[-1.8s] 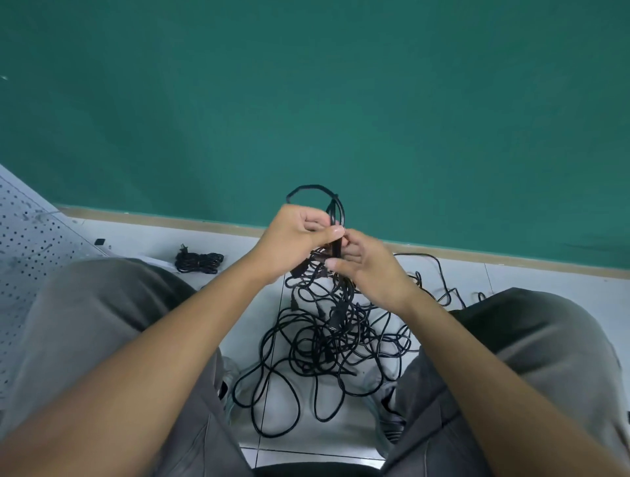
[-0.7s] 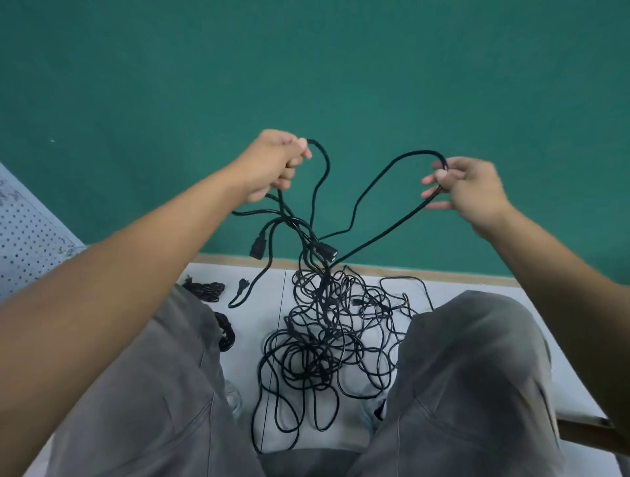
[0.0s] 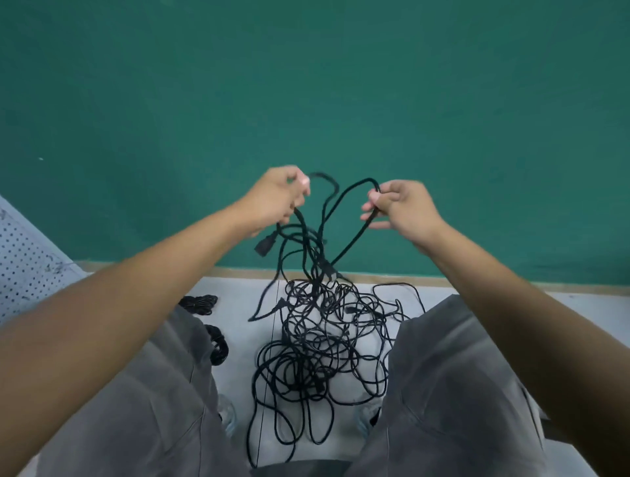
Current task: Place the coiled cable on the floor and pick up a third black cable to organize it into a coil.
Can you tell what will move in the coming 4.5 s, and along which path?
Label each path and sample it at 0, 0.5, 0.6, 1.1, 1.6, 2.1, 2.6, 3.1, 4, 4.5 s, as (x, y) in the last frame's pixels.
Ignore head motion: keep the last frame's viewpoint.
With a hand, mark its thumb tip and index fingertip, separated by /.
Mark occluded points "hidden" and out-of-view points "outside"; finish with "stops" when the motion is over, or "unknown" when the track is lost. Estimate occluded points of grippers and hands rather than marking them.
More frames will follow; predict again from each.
black power cable: (315, 234) (305, 254) (305, 257) (301, 245) (311, 261) (287, 240) (319, 254) (320, 238) (322, 253) (321, 242)
left hand: (298, 172)/(299, 186) (290, 211)/(293, 221) (283, 215)/(288, 223) (290, 176)/(293, 185) (275, 228)/(280, 235) (291, 183)/(300, 191) (315, 273)/(313, 255) (293, 235)/(289, 246) (302, 257)/(278, 236) (294, 218)/(287, 227)
right hand: (372, 195)/(372, 200) (370, 178)/(368, 182) (373, 164)/(371, 169) (345, 220)/(341, 213) (377, 141)/(374, 133) (283, 258)/(283, 258) (332, 222)/(324, 231) (378, 216)/(367, 223) (382, 211)/(370, 219) (357, 232)/(351, 247)

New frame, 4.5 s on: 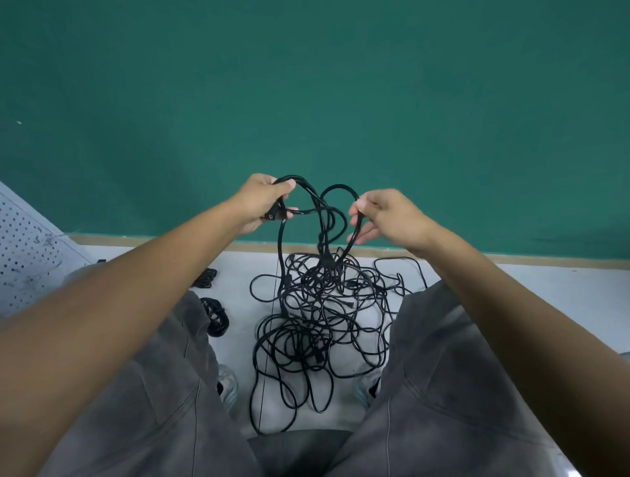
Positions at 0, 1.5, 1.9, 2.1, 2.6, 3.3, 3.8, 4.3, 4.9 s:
black power cable: (321, 210) (302, 182) (303, 202) (304, 201) (281, 190) (295, 214) (281, 196) (310, 209) (259, 190)
left hand: (292, 185)/(285, 195) (284, 181)/(283, 193) (304, 198)/(318, 210) (311, 201)/(326, 216) (258, 158)/(286, 182) (303, 184)/(305, 221) (295, 188)/(301, 207) (324, 217)/(325, 236) (266, 170)/(264, 195)
right hand: (360, 200)/(354, 216) (319, 207)/(320, 210) (313, 199)/(315, 204) (315, 196)/(316, 201) (309, 203)/(279, 229) (302, 218)/(316, 217) (322, 223)/(320, 226) (320, 198)/(323, 204) (283, 244)/(278, 253)

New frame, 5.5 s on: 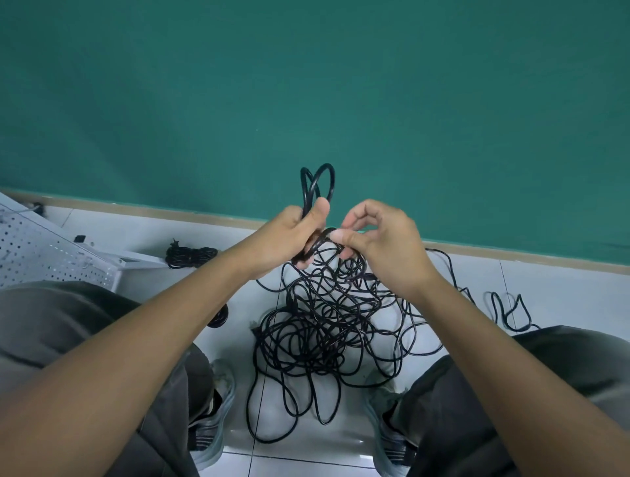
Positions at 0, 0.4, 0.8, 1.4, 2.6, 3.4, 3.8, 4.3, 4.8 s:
black power cable: (315, 202) (301, 200) (307, 210) (302, 198) (289, 194) (320, 212) (251, 178) (327, 230) (310, 210)
left hand: (334, 201)/(316, 244) (328, 230)/(325, 217) (342, 245)/(335, 230) (333, 196)/(322, 225) (328, 212)/(321, 218) (357, 220)/(347, 239) (290, 175)/(276, 194) (351, 263)/(339, 261) (347, 230)/(327, 232)
right hand: (333, 233)/(347, 229) (342, 250)/(343, 251) (360, 205)/(360, 202) (347, 206)/(316, 240) (349, 243)/(342, 244) (354, 200)/(342, 214) (302, 273)/(297, 288) (339, 232)/(352, 235) (361, 221)/(356, 213)

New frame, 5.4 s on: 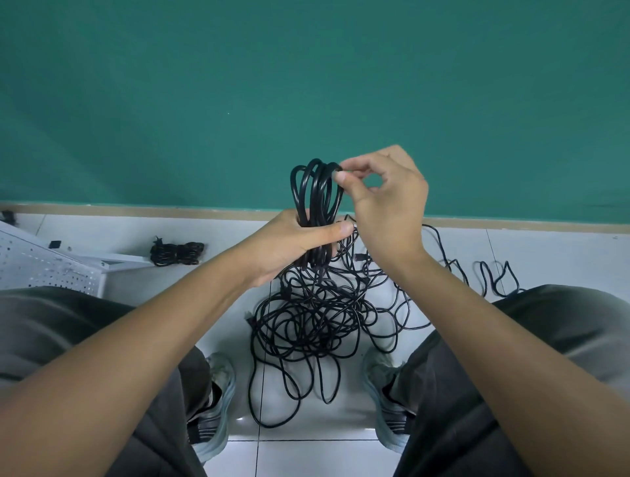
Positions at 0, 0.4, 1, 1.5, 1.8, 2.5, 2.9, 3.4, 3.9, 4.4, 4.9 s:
black power cable: (318, 207) (262, 181) (287, 193) (287, 187) (282, 186) (316, 207) (255, 170) (272, 186) (292, 193) (286, 192) (311, 202)
left hand: (350, 223)/(345, 234) (283, 158)/(290, 190) (316, 191)/(304, 220) (320, 211)/(307, 216) (318, 211)/(315, 211) (348, 227)/(342, 233) (284, 153)/(289, 179) (303, 188)/(300, 210) (324, 215)/(323, 221) (319, 213)/(316, 212) (340, 227)/(345, 224)
right hand: (344, 173)/(345, 171) (307, 206)/(281, 248) (308, 231)/(324, 219) (326, 231)/(326, 224) (342, 204)/(339, 199) (347, 176)/(344, 174) (309, 207)/(284, 244) (309, 229)/(295, 219) (322, 211)/(329, 209) (346, 189)/(344, 183) (341, 178)/(345, 180)

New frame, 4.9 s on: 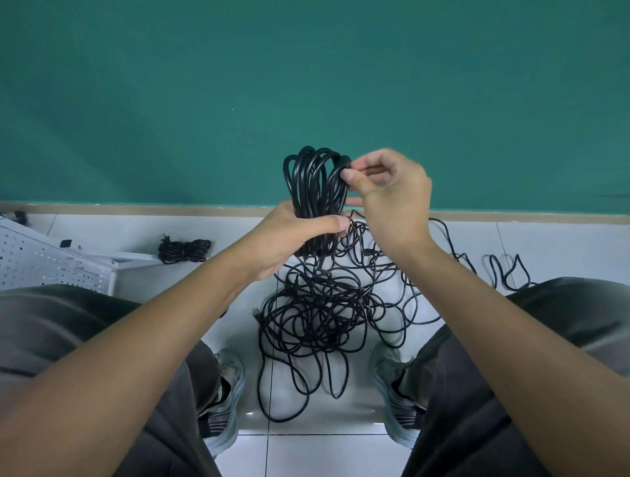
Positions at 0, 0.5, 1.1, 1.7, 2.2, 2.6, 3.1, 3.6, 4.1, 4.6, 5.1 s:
black power cable: (317, 197) (252, 166) (292, 180) (283, 170) (304, 185) (313, 194) (251, 166) (277, 180) (302, 188) (286, 186) (315, 195)
left hand: (347, 221)/(352, 219) (283, 164)/(283, 173) (326, 180)/(316, 211) (309, 187)/(312, 195) (333, 210)/(339, 202) (336, 217)/(345, 218) (278, 167)/(279, 178) (307, 194)/(295, 204) (332, 223)/(331, 217) (319, 206)/(326, 210) (342, 223)/(344, 206)
right hand: (347, 172)/(351, 174) (318, 198)/(285, 245) (314, 208)/(338, 200) (328, 213)/(332, 211) (351, 173)/(350, 173) (344, 165)/(354, 170) (304, 205)/(280, 240) (324, 221)/(320, 215) (327, 207)/(336, 205) (356, 189)/(358, 188) (350, 171)/(347, 169)

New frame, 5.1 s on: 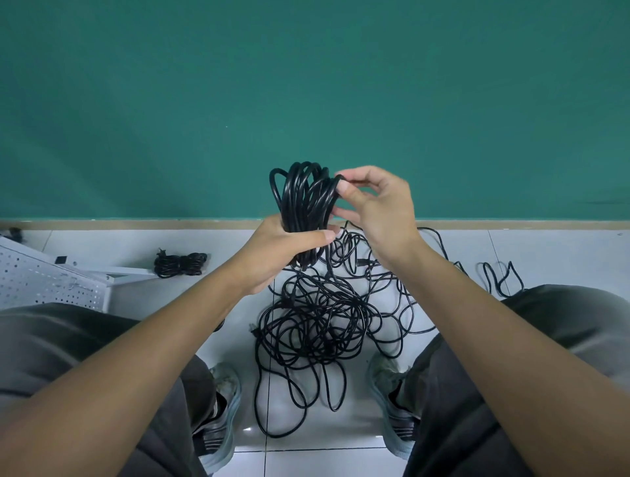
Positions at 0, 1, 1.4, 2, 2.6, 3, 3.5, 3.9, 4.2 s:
black power cable: (306, 209) (245, 183) (295, 206) (281, 197) (304, 214) (263, 189) (252, 184) (229, 189) (237, 198)
left hand: (333, 236)/(335, 219) (274, 198)/(262, 207) (325, 216)/(328, 232) (311, 223)/(321, 219) (329, 241)/(336, 231) (292, 193)/(295, 202) (287, 198)/(270, 201) (254, 173)/(253, 186) (271, 201)/(267, 209)
right hand: (340, 186)/(337, 184) (307, 256)/(294, 250) (316, 210)/(334, 198) (337, 215)/(332, 215) (333, 192)/(332, 188) (310, 204)/(280, 230) (304, 257)/(298, 266) (314, 245)/(283, 230) (305, 267)/(295, 263)

